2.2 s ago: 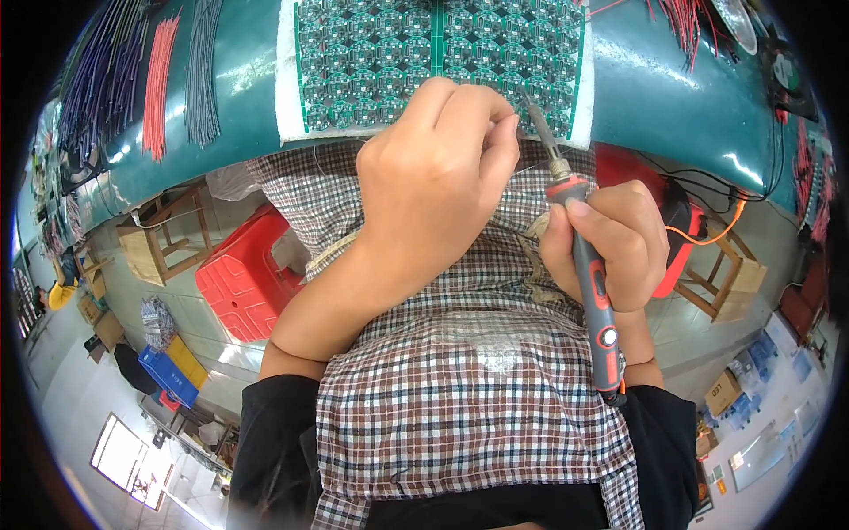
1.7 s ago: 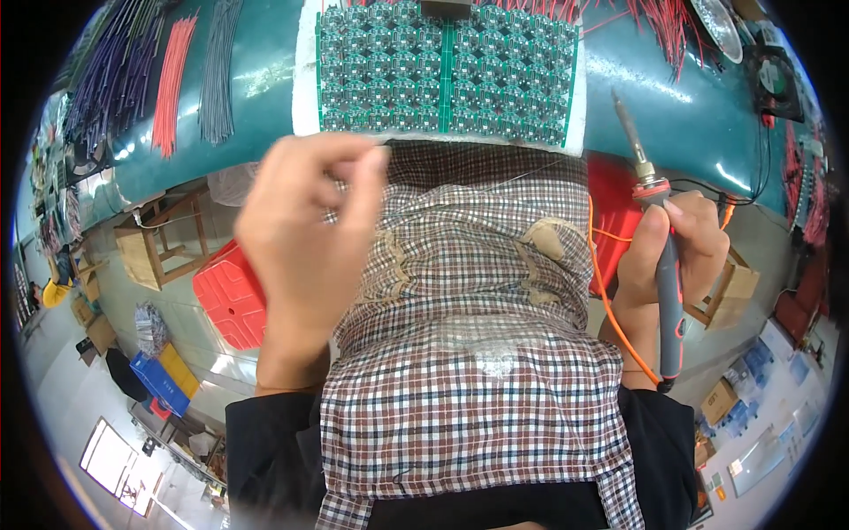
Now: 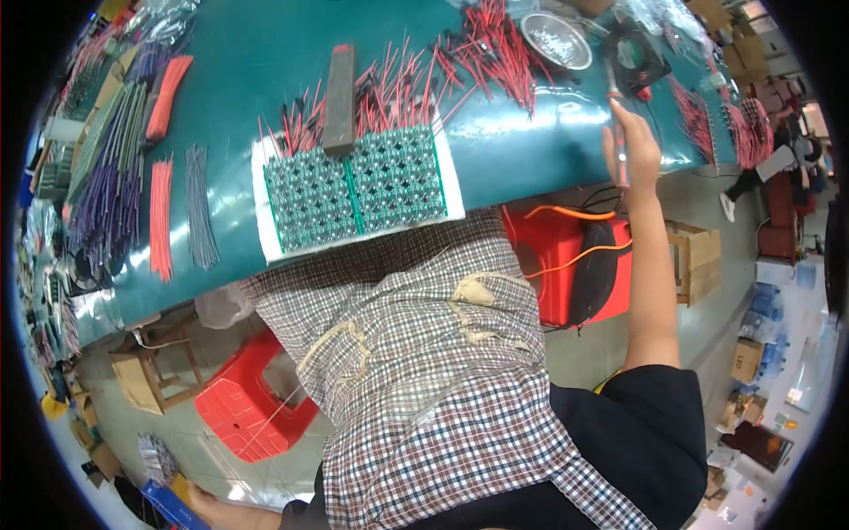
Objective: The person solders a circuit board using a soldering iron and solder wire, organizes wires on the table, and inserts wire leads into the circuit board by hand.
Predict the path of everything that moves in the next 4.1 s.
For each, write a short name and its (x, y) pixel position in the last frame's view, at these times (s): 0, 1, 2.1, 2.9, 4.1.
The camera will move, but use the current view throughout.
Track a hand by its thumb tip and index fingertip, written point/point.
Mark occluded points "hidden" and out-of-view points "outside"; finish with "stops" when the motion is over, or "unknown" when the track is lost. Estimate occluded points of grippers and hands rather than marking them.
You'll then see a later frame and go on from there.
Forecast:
grey and red soldering iron: (618, 132) (619, 106) stops
circuit board panel with red wires attached: (353, 185) (353, 185) (373, 227) (390, 159) (696, 79)
dark metal bar with red tip: (340, 101) (332, 85) (345, 12) stops
white foam pad: (356, 192) (356, 192) (356, 192) (356, 192) (349, 214)
left hand: (207, 478)/(208, 472) (334, 274)/(287, 178) (333, 314)/(292, 185) (405, 281)/(303, 152) (344, 279)/(375, 234)
right hand: (596, 120)/(605, 103) (327, 171)/(317, 164) (693, 211)/(687, 205) (717, 187)/(714, 153) (594, 87)/(609, 50)

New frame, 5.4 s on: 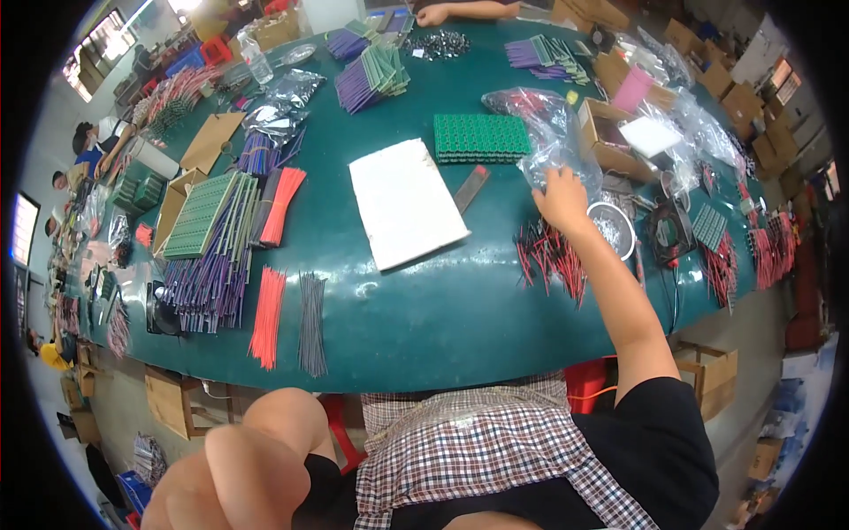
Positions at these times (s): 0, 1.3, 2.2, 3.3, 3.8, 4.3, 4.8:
clear plastic bag: (544, 132) (537, 133) (522, 162) (548, 161) (564, 152) (573, 132) (459, 209)
bunch of red and black wire leads: (524, 106) (524, 106) (524, 106) (548, 166) (553, 179) (548, 198) hidden
right hand: (534, 191)/(547, 175) (542, 169)/(539, 163) (520, 99)/(514, 86) (599, 124)/(595, 116) (632, 100)/(627, 98) (719, 44)/(703, 39) (465, 279)/(456, 216)

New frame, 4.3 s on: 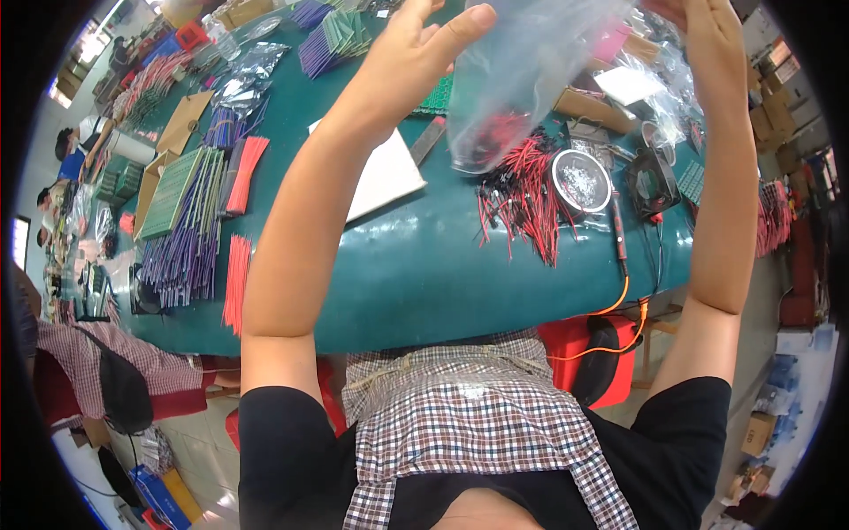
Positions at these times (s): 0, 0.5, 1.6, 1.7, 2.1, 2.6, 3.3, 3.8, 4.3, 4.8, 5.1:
clear plastic bag: (524, 73) (372, 202) hidden hidden hidden hidden hidden hidden hidden hidden hidden
green bin with plastic liner: hidden (261, 398) (300, 327) (301, 337) (290, 336) (302, 339) (320, 345) (298, 340) (292, 335) (286, 329) (270, 340)
left hand: (492, 5)/outside (370, 202)/(343, 128) (318, 318)/(307, 311) (323, 303)/(316, 297) (319, 302)/(316, 292) (299, 252)/(291, 243) (286, 300)/(273, 292) (289, 319)/(274, 312) (251, 343)/(250, 342) (259, 334)/(229, 329) (287, 299)/(266, 290)
right hand: outside (388, 225)/(357, 156) (347, 327)/(334, 323) (343, 317)/(329, 310) (345, 322)/(333, 312) (375, 352)/(364, 342) (364, 327)/(353, 316) (358, 331)/(349, 320) (363, 316)/(350, 301) (370, 334)/(346, 323) (405, 346)/(394, 338)

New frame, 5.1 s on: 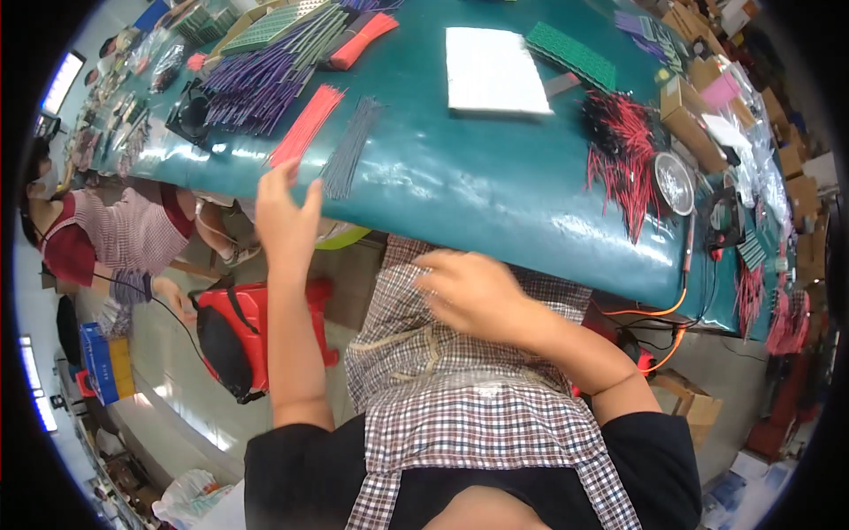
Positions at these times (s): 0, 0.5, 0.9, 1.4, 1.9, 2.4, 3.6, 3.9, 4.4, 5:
bundle of red wires: (363, 40) (342, 32) (360, 40) (407, 61) (497, 122) (503, 149) (285, 126) (273, 141) (251, 139) (251, 147)
yellow rubber band: hidden hidden hidden hidden hidden (511, 152) (516, 232) hidden hidden hidden
yellow rubber band: hidden hidden hidden (321, 30) (321, 30) (321, 30) (321, 30) (321, 30) (321, 30) (373, 32)
left hand: (313, 185)/(294, 163) (358, 62)/(341, 54) (361, 56)/(347, 43) (422, 87)/(420, 64) (537, 113)/(535, 112) (529, 103)/(546, 120) (313, 113)/(288, 115) (291, 125)/(260, 126) (295, 113)/(257, 101) (327, 51)/(312, 43)
right hand: (434, 297)/(426, 281) (516, 247)/(518, 229) (515, 197)/(514, 176) (453, 82)/(448, 38) (502, 175)/(520, 149) (535, 156)/(529, 134) (538, 234)/(547, 224) (658, 152)/(665, 152) (680, 96)/(692, 92) (645, 135)/(654, 113)

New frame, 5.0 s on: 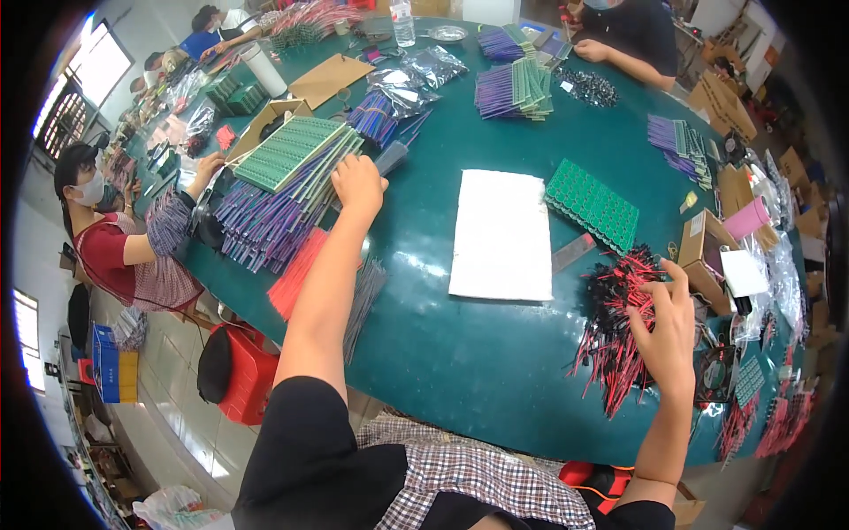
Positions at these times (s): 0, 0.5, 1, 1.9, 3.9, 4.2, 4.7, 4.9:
white foam pad: (501, 236) (501, 236) (501, 236) (501, 236) (495, 232) (620, 162) (738, 270) (725, 271)
bundle of grey wires: (375, 172) (476, 252) (512, 332) (360, 296) (399, 268) (401, 264) (406, 271) (406, 271)
yellow rubber band: (423, 200) (481, 241) (534, 284) hidden hidden hidden hidden hidden
left hand: (380, 177)/(366, 167) (485, 218)/(487, 229) (548, 340)/(536, 308) (380, 304)/(352, 290) (421, 282)/(384, 245) (409, 279)/(375, 247) (544, 206)/(519, 183) (563, 188)/(542, 169)
right hand: (635, 311)/(647, 293) (522, 277)/(527, 263) (557, 285)/(567, 290) (662, 261)/(677, 246) (536, 290)/(533, 267) (656, 264)/(669, 252) (740, 305)/(746, 292) (725, 316)/(730, 298)

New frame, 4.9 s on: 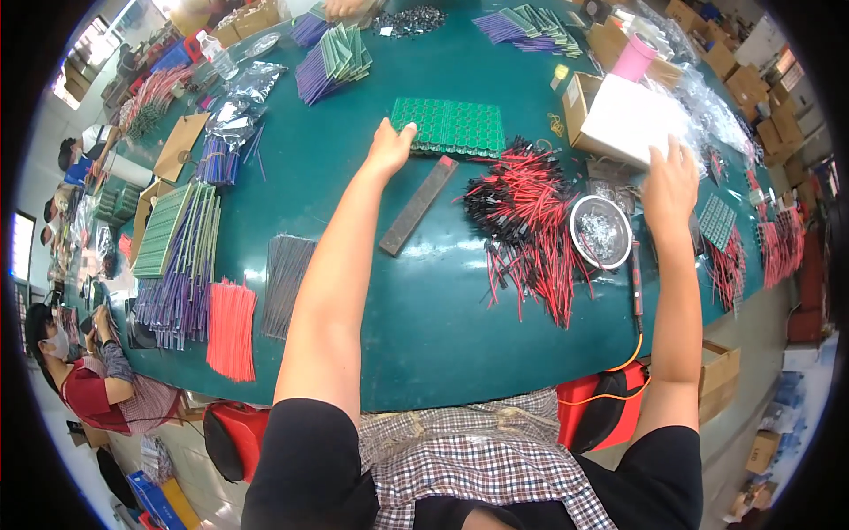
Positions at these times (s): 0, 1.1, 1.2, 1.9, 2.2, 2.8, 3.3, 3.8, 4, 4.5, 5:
dark metal bar with red tip: (418, 205) (449, 217) (457, 220) (492, 217) (491, 220) stops
stack of green circuit board panels: (447, 130) (508, 125) stops
green circuit board panel: (447, 123) (517, 117) (517, 117) (519, 115) (509, 118) (441, 264) (439, 355) (441, 361) stops
round metal sieve with solder scraps: (601, 232) (601, 232) (601, 232) (601, 232) (601, 232) (601, 232) (603, 225) (614, 237) (610, 245) (626, 256) (716, 289)
left hand: (416, 124)/(391, 117) (418, 173)/(421, 164) (421, 195)/(426, 186) (490, 228)/(484, 214) (500, 276)/(493, 228) (434, 312)/(410, 263) (414, 353)/(418, 325) (441, 315)/(448, 287) (489, 318)/(503, 291) (531, 315)/(549, 293) (578, 281)/(594, 260)
right hand: (656, 169)/(653, 148) (442, 263)/(447, 257) (449, 261)/(454, 257) (513, 140)/(499, 81) (518, 150)/(495, 89) (448, 308)/(483, 222) (595, 253)/(596, 255) (614, 272)/(616, 274) (610, 280)/(612, 285) (627, 294)/(628, 295) (705, 320)/(706, 322)

